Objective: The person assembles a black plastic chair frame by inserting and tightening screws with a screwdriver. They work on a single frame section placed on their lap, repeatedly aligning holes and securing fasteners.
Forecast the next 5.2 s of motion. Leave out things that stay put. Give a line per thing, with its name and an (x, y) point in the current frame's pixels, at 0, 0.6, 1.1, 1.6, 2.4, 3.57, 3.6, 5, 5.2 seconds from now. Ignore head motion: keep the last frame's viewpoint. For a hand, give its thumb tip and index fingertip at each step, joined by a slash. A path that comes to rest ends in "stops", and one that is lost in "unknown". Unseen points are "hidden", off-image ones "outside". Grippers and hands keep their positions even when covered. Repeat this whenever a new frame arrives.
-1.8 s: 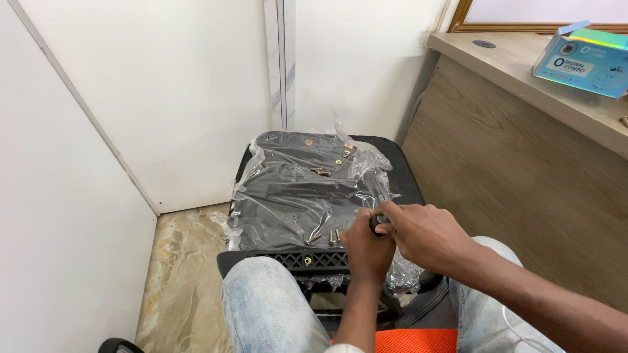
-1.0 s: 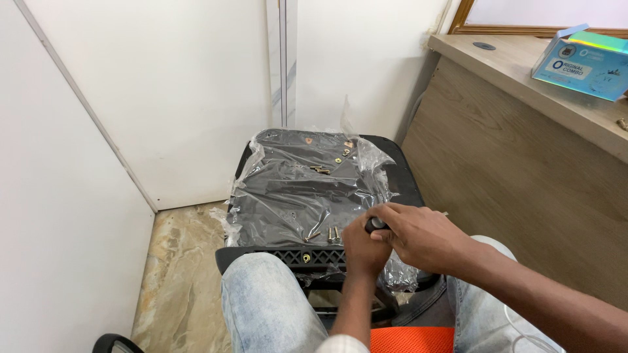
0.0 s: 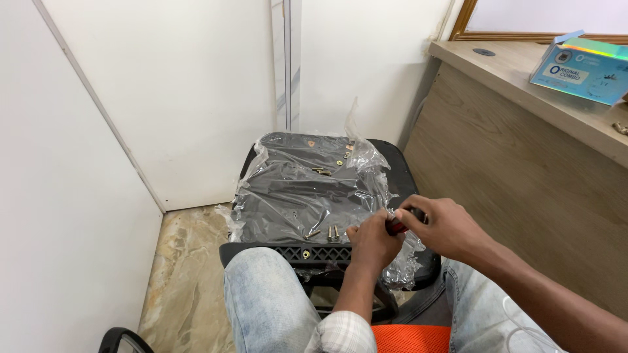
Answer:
red and black screwdriver: (394, 225) (420, 208) (381, 185) (353, 182) (355, 188) stops
black plastic armrest: (306, 255) (305, 238) (304, 249) (301, 243) (303, 244) (309, 245) stops
brass screw: (336, 232) (336, 232) (336, 232) (336, 232) (369, 226) (368, 245) (367, 246) hidden hidden
left hand: (400, 232)/(392, 229) (347, 224)/(330, 208) (325, 216)/(318, 208) (322, 222)/(317, 210) (335, 232)/(338, 221) (346, 255)/(347, 239) (346, 255)/(347, 239) (354, 253)/(348, 232) (354, 255)/(348, 233)
right hand: (400, 216)/(406, 217) (459, 212)/(436, 216) (393, 202)/(397, 199) (352, 219)/(354, 208) (376, 220)/(372, 221) (378, 244)/(376, 238) (378, 244)/(376, 238) (361, 241)/(377, 241) (361, 247)/(371, 239)

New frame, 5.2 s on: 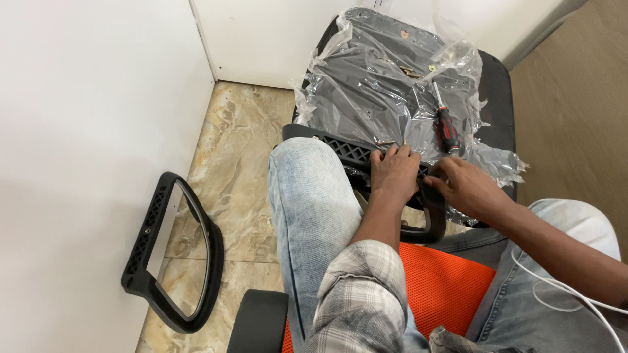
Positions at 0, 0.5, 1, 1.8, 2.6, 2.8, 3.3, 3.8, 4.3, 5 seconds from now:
black plastic armrest: (371, 160) (371, 158) (374, 160) (379, 163) (372, 159) (371, 157) (373, 159) (386, 160) stops
brass screw: hidden hidden hidden hidden hidden hidden hidden (459, 185) (408, 154) (399, 154)
left hand: (413, 187)/(416, 163) (415, 185)/(416, 163) (416, 185)/(418, 164) (444, 215)/(432, 155) (431, 215)/(425, 159) (430, 214)/(426, 158) (421, 186)/(410, 141) (377, 164)/(371, 147) (371, 163)/(370, 141) (383, 182)/(376, 147)
right hand: (428, 181)/(440, 177) (437, 182)/(436, 176) (442, 179)/(444, 176) (517, 169)/(524, 175) (496, 175)/(499, 197) (495, 178)/(497, 200) (510, 184)/(509, 189) (473, 182)/(462, 178) (421, 153)/(415, 150) (412, 159)/(413, 153)

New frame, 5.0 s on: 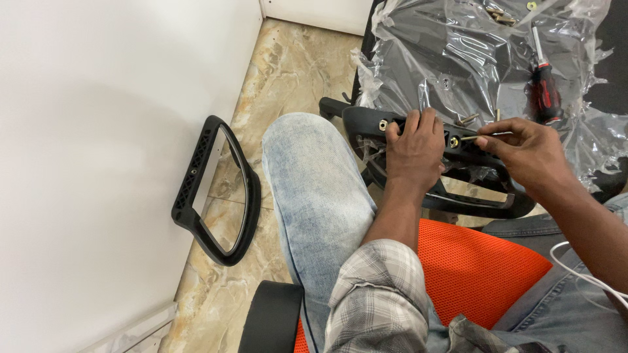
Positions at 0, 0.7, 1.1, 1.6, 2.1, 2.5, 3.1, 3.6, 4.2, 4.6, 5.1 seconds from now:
black plastic armrest: (454, 142) (456, 146) (462, 137) (462, 136) (461, 136) (457, 138) (466, 134) (483, 139) (482, 145) stops
brass screw: (469, 138) hidden hidden (464, 139) (471, 142) (478, 146) (489, 151) stops
brass screw: (468, 119) hidden hidden hidden hidden hidden (471, 119) (454, 110) (423, 143) hidden hidden
left hand: (441, 167)/(439, 125) (448, 173)/(445, 130) (454, 168)/(447, 117) (454, 166)/(447, 115) (454, 164)/(446, 113) (453, 167)/(444, 117) (413, 144)/(387, 95) (425, 163)/(402, 116) (433, 165)/(408, 124) (431, 165)/(410, 123) (428, 160)/(402, 104)
right hand: (483, 144)/(484, 135) (462, 141)/(477, 138) (467, 138)/(473, 131) (468, 127)/(477, 128) (460, 143)/(460, 126) (460, 138)/(463, 123) (480, 118)/(469, 108) (460, 96)/(458, 86) (431, 135)/(430, 121) (421, 137)/(436, 133) (426, 143)/(419, 132)

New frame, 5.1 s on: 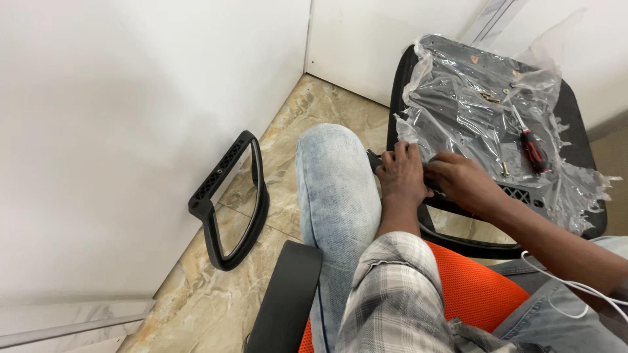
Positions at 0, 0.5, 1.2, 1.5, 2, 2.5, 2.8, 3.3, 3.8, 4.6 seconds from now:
brass screw: hidden hidden hidden (433, 173) (422, 161) stops
left hand: (429, 195)/(413, 148) (426, 194)/(413, 149) (426, 187)/(416, 149) (438, 182)/(422, 157) (437, 184)/(422, 175) (431, 178)/(419, 175) (428, 178)/(415, 166) (427, 185)/(410, 162) (426, 182)/(410, 159) (416, 176)/(409, 162)
right hand: (430, 176)/(425, 169) (426, 174)/(425, 166) (432, 178)/(426, 172) (434, 168)/(441, 165) (453, 173)/(455, 169) (474, 176)/(474, 171) (493, 190)/(491, 188) (494, 196)/(492, 194) (537, 192)/(530, 195) (490, 178)/(500, 182)

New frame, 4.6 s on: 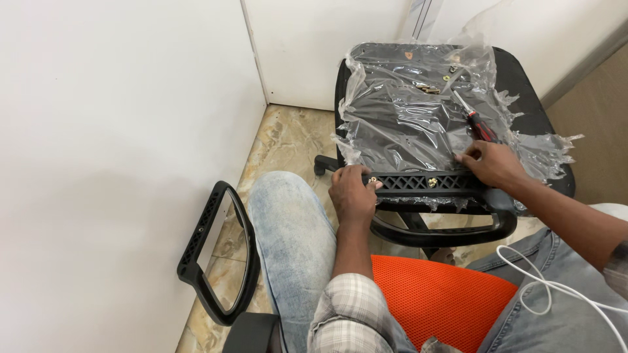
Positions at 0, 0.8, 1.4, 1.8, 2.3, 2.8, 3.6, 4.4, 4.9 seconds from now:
black plastic armrest: (432, 182) (434, 180) (431, 173) (430, 166) (429, 167) (427, 169) stops
brass screw: (457, 157) (526, 182) (558, 173) (528, 168) (492, 170) (492, 173) (488, 174) (490, 184) (491, 191)
left hand: (379, 183)/(369, 171) (372, 180)/(362, 159) (482, 202)/(467, 166) (494, 206)/(466, 160) (490, 211)/(464, 162) stops
right hand: (457, 158)/(469, 158) (525, 184)/(525, 178) (558, 169)/(552, 167) (533, 171)/(526, 168) (496, 184)/(495, 175) (496, 189)/(499, 180) (495, 185)/(494, 177) (487, 184)/(489, 178) (494, 162)/(501, 178)

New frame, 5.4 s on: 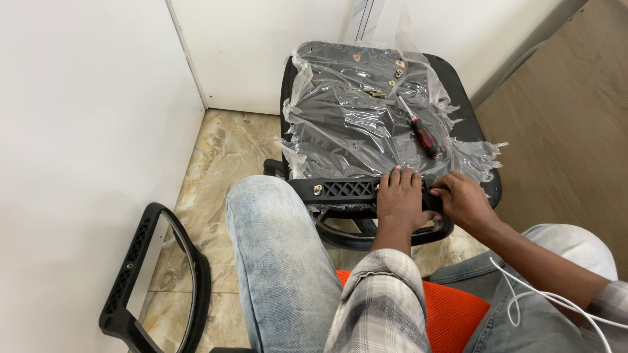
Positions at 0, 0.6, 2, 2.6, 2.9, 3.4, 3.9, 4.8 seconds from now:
red and black screwdriver: (419, 128) (419, 128) outside outside outside outside outside hidden
black plastic armrest: (377, 188) (375, 186) (353, 213) stops
left hand: (438, 219)/(415, 171) (438, 219)/(413, 172) outside/(622, 195) outside outside outside outside outside
right hand: (437, 191)/(438, 187) (434, 171)/(445, 168) outside outside outside outside outside outside

